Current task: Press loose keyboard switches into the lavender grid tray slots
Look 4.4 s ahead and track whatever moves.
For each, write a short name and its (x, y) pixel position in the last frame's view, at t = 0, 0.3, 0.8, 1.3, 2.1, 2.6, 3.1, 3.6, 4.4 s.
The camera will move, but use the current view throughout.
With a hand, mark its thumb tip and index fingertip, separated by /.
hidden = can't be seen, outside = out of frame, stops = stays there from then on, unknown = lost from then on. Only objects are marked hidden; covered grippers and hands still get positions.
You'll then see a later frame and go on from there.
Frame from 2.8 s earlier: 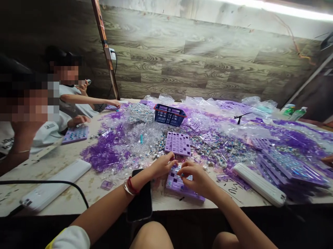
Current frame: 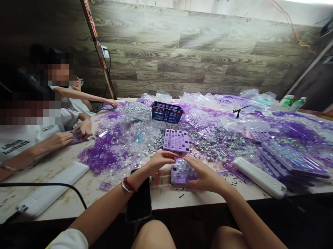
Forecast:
left hand: (176, 163)/(179, 158) (180, 166)/(182, 162) (178, 170)/(178, 168) (175, 173)/(177, 171) (176, 173)/(177, 173) (177, 174)/(177, 174) (177, 173)/(176, 175) (175, 173)/(176, 174) (173, 175)/(174, 179)
right hand: (190, 181)/(181, 159) (187, 169)/(182, 165) (189, 170)/(183, 166) (189, 173)/(183, 173) (188, 173)/(181, 176) (187, 173)/(181, 176) (193, 174)/(182, 180) (189, 174)/(185, 184) (189, 174)/(184, 182)

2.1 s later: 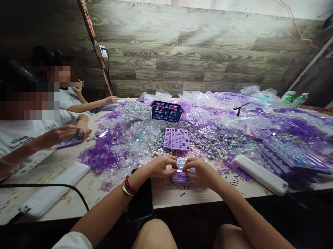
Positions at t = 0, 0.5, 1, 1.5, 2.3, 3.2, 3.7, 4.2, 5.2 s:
left hand: (176, 172)/(178, 172) (177, 172)/(177, 173) (178, 172)/(177, 174) (175, 172)/(177, 172) (174, 173)/(175, 177) (179, 173)/(176, 172) (179, 173)/(173, 169) (180, 171)/(171, 166) (155, 142)/(156, 143)
right hand: (188, 172)/(182, 174) (188, 172)/(182, 175) (193, 173)/(183, 178) (190, 172)/(186, 182) (190, 173)/(185, 181) (184, 173)/(187, 169) (184, 175)/(187, 166) (181, 177)/(184, 167) (186, 173)/(188, 170)

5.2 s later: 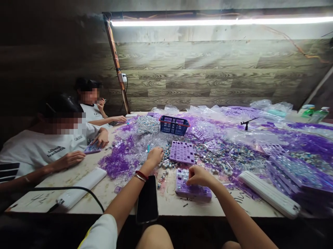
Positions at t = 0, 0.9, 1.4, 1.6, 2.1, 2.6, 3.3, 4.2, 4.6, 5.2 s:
small keyboard switch: hidden (178, 162) (178, 164) (177, 165) (178, 164) (182, 167) (180, 167) (181, 168) (192, 160) (191, 168)
translucent purple plastic piece: hidden hidden hidden hidden hidden hidden hidden (144, 150) (152, 153) (154, 155)
left hand: (163, 153)/(163, 154) (180, 166)/(177, 161) (180, 168)/(178, 163) (179, 169)/(178, 164) (177, 165)/(177, 161) (131, 159)/(133, 152) (122, 175)/(126, 166) (146, 152)/(146, 148) (156, 157)/(156, 153) (157, 156)/(157, 154)
right hand: (190, 184)/(192, 181) (177, 164)/(175, 162) (179, 165)/(178, 167) (178, 165)/(178, 167) (180, 164)/(179, 168) (183, 166)/(183, 170) (181, 166)/(181, 170) (182, 167)/(182, 171) (193, 161)/(192, 164) (191, 169)/(191, 171)

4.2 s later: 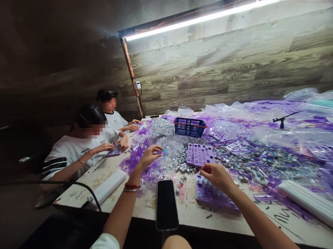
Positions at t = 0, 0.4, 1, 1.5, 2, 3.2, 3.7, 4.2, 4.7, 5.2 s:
small keyboard switch: (200, 172) (212, 164) (212, 172) (211, 190) hidden hidden hidden hidden hidden hidden
translucent purple plastic piece: (160, 152) (168, 155) (170, 157) hidden hidden hidden hidden hidden hidden hidden
small keyboard switch: hidden hidden hidden hidden hidden hidden hidden hidden (200, 172) (205, 189)
left hand: (161, 155)/(162, 150) (172, 159)/(172, 155) (173, 158)/(173, 156) (196, 185)/(203, 188) (196, 190)/(197, 196) (199, 189)/(197, 182) (199, 188)/(197, 181) (200, 185)/(203, 184) (201, 176)/(200, 174) (196, 173)/(195, 169)
right hand: (202, 170)/(202, 175) (214, 164)/(213, 167) (212, 173)/(212, 176) (213, 191)/(210, 193) (215, 198)/(210, 200) (215, 201)/(209, 201) (214, 199)/(209, 201) (220, 183)/(217, 185) (201, 173)/(199, 176) (207, 190)/(213, 186)

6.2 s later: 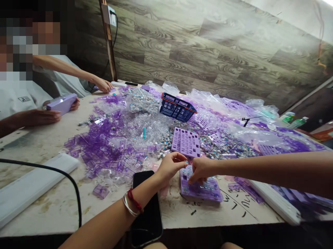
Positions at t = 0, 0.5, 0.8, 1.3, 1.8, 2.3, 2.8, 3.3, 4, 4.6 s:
small keyboard switch: hidden hidden hidden (186, 168) (186, 167) (190, 168) (188, 190) (182, 178) stops
left hand: (189, 165)/(187, 161) (188, 166)/(187, 161) (188, 171)/(187, 167) (193, 175)/(188, 166) (190, 170)/(186, 163) (186, 171)/(188, 166) (143, 155)/(145, 153) (140, 152)/(147, 151) (178, 170)/(181, 165) (181, 169)/(180, 159)
right hand: (190, 183)/(199, 183) (189, 182)/(199, 181) (191, 191)/(203, 196) (188, 169)/(185, 172) (187, 169)/(185, 169) (193, 172)/(190, 171) (191, 193)/(187, 191) (186, 179)/(179, 178) stops

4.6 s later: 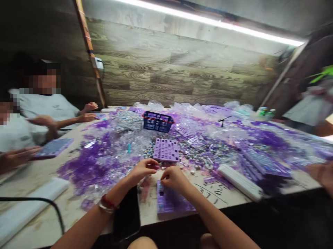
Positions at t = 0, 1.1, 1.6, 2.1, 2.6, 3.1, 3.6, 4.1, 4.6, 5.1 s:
left hand: (158, 173)/(159, 165) (149, 169)/(154, 164) (153, 170)/(154, 168) (149, 165)/(152, 162) (132, 161)/(135, 157) (131, 156)/(133, 155) (140, 159)/(139, 162) (146, 172)/(149, 169) (147, 167)/(153, 167) (99, 186)/(113, 176)
right hand: (165, 181)/(159, 182) (180, 212)/(168, 173) (182, 211)/(167, 176) (179, 206)/(166, 173) (179, 207)/(166, 173) (179, 207)/(166, 174) (179, 207)/(167, 174) (178, 207)/(166, 175) (177, 208)/(166, 175) (180, 206)/(167, 176)

